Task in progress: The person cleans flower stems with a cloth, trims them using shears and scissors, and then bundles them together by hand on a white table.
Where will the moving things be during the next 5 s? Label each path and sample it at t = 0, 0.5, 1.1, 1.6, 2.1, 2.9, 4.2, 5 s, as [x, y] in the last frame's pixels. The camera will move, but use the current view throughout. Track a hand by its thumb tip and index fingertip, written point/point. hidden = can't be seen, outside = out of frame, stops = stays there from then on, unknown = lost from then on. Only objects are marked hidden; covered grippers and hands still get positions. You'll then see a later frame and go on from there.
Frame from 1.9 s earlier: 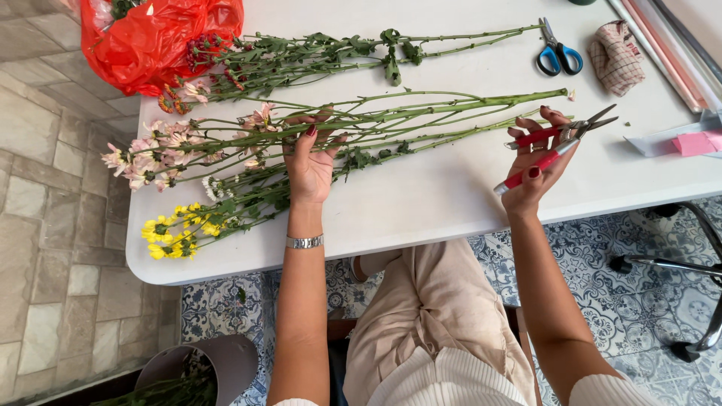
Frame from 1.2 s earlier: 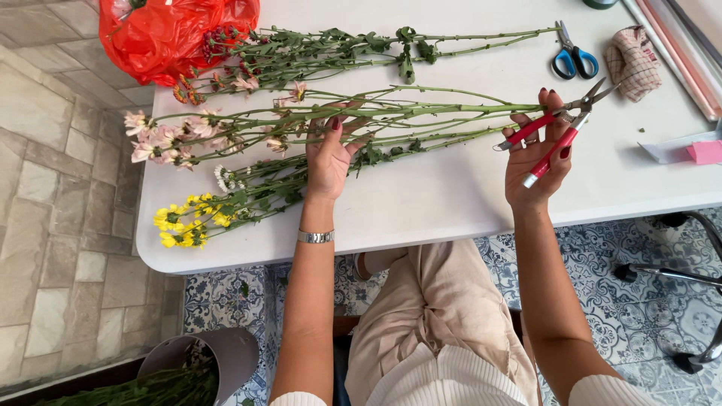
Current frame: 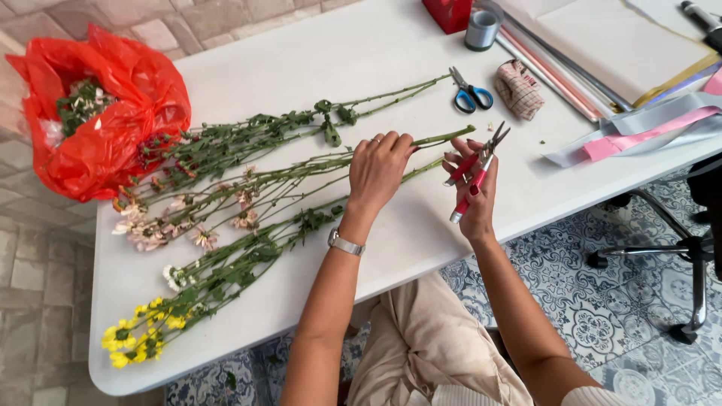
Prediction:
red-handled shears: [479, 164] [450, 168] [457, 167] [458, 170] [459, 175] [505, 161] [499, 163] [376, 196]
pink flower stem: [299, 175] [289, 169] [277, 176] [282, 175] [286, 175] [276, 183] [286, 181] [286, 181]
left hand: [418, 149]/[407, 148] [412, 147]/[401, 149] [409, 148]/[397, 150] [409, 150]/[401, 150] [406, 149]/[400, 150] [395, 163]/[391, 150] [371, 162]/[373, 144] [286, 241]/[292, 240]
right hand: [469, 192]/[468, 140] [437, 179]/[449, 147] [451, 181]/[451, 153] [452, 185]/[447, 159] [452, 192]/[445, 172] [496, 174]/[490, 147] [500, 178]/[484, 149] [376, 221]/[379, 192]

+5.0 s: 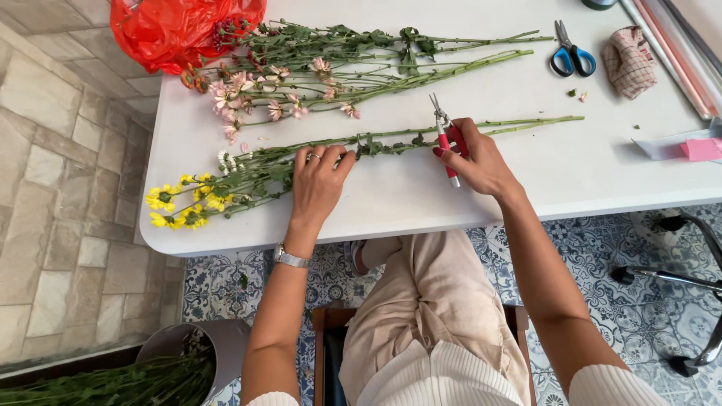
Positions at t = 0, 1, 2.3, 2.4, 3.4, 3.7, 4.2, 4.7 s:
red-handled shears: [447, 135] [497, 165] [448, 196] [446, 194] [441, 182] [449, 185] [543, 160] [559, 144]
yellow flower stem: [350, 153] [372, 168] [349, 162] [343, 164] [328, 186] [326, 174] [330, 153] [341, 156]
left hand: [346, 156]/[351, 157] [371, 175]/[372, 166] [370, 163]/[373, 153] [370, 164]/[373, 155] [383, 176]/[383, 165] [368, 168]/[367, 156] [331, 163]/[330, 154] [329, 164]/[332, 157]
right hand: [441, 159]/[448, 133] [483, 198]/[484, 145] [443, 229]/[456, 187] [440, 226]/[456, 186] [436, 207]/[449, 179] [443, 210]/[454, 185] [531, 180]/[531, 145] [542, 156]/[556, 130]

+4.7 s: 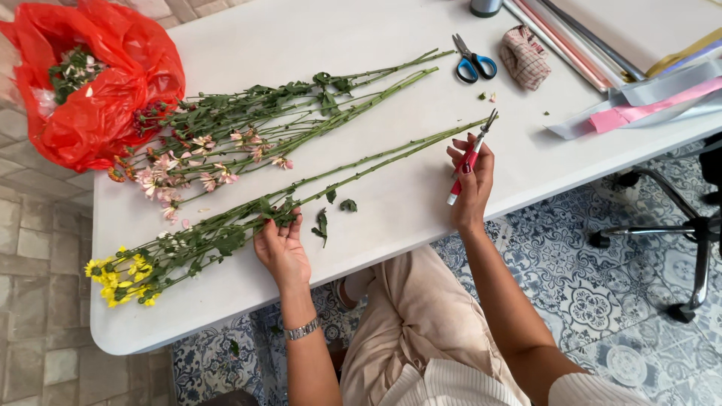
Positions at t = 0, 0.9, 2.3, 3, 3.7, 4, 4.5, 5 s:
yellow flower stem: [282, 209] [284, 213] [285, 213] [282, 215] [281, 216] [252, 164] [277, 128] [268, 128]
left hand: [271, 219]/[273, 212] [273, 224]/[272, 219] [270, 226]/[270, 219] [275, 226]/[273, 219] [271, 225]/[271, 220] [253, 165]/[253, 163] [276, 118]/[286, 124] [282, 171]/[285, 157]
right hand: [460, 166]/[469, 138] [467, 170]/[465, 143] [474, 171]/[469, 140] [467, 164]/[462, 146] [481, 164]/[469, 144] [491, 166]/[482, 142] [479, 165]/[467, 142] [471, 170]/[464, 145]

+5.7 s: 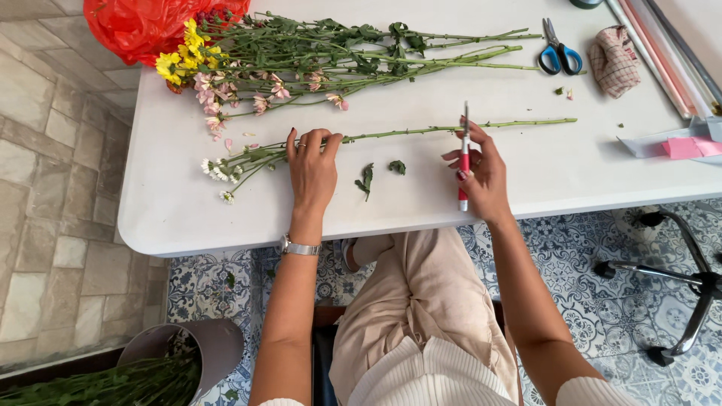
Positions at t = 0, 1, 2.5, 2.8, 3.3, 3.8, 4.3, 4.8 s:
red-handled shears: [465, 156] [435, 142] [383, 145] [386, 139] [409, 133] [473, 132] [489, 131] [453, 137]
white flower stem: [384, 134] [389, 130] [370, 127] [369, 126] [398, 108] [405, 113] [409, 118] [381, 127]
left hand: [329, 144]/[339, 139] [328, 136]/[328, 134] [331, 134]/[334, 139] [329, 135]/[332, 136] [319, 132]/[324, 130] [319, 138]/[320, 136] [319, 139]/[325, 133] [427, 122]/[431, 96]
right hand: [459, 167]/[464, 131] [420, 168]/[432, 118] [390, 172]/[395, 133] [396, 166]/[400, 131] [396, 169]/[425, 116] [457, 150]/[484, 104] [490, 149]/[492, 102] [450, 158]/[459, 104]

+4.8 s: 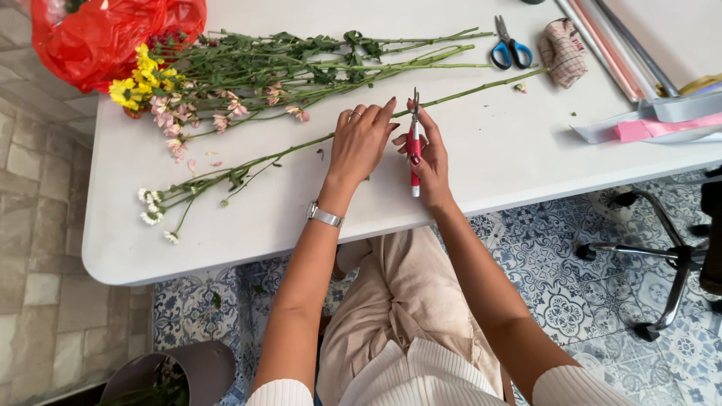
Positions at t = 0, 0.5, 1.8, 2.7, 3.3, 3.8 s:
red-handled shears: [414, 138] [480, 104] [490, 100] stops
white flower stem: [344, 133] [324, 136] [322, 143] stops
left hand: [391, 124]/[391, 99] [375, 113]/[365, 119] [379, 121]/[372, 128] [375, 122]/[371, 127] [378, 121]/[374, 124] [378, 122]/[377, 123]
right hand: [412, 158]/[417, 105] [472, 119]/[476, 91] [490, 104]/[486, 90] [493, 104]/[484, 95] [509, 105]/[485, 94] [531, 107]/[472, 97]

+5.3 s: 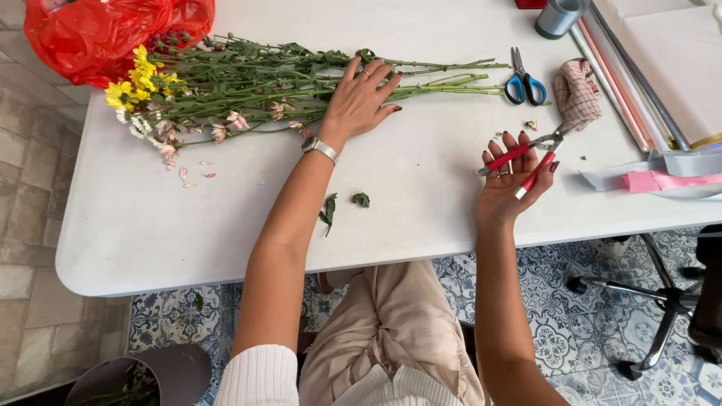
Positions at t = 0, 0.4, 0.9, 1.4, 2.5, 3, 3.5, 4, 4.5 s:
red-handled shears: [532, 153] [438, 145] [442, 146] [461, 165] stops
pink flower stem: [310, 104] [310, 104] [310, 104] [305, 108] [317, 114] [308, 122] [344, 126] [338, 147] [337, 158]
yellow flower stem: [297, 86] [297, 86] [297, 86] [292, 93] [306, 109] [312, 111] [349, 120] [343, 141] [342, 155]
white flower stem: [316, 96] [305, 111] [305, 111] [301, 111] [314, 123] [301, 130] [342, 132] [336, 154] [336, 168]
leafy dark red flower stems: [322, 63] [322, 63] [322, 63] [318, 70] [331, 92] [320, 106] [353, 121] [348, 142] [347, 154]
left hand: [398, 103]/[399, 77] [336, 115]/[338, 94] [307, 140]/[300, 141] [301, 140]/[299, 134] [292, 141]/[296, 140] [307, 146]/[288, 141] [337, 116]/[297, 111] [346, 142]/[303, 118] [326, 144]/[285, 120]
right hand: [551, 164]/[525, 137] [436, 172]/[460, 131] [443, 166]/[476, 135] [364, 110]/[374, 47] [372, 127]/[379, 98] [388, 215]/[399, 180] [363, 196]/[359, 189] [354, 212]/[366, 186] [357, 234]/[359, 203]

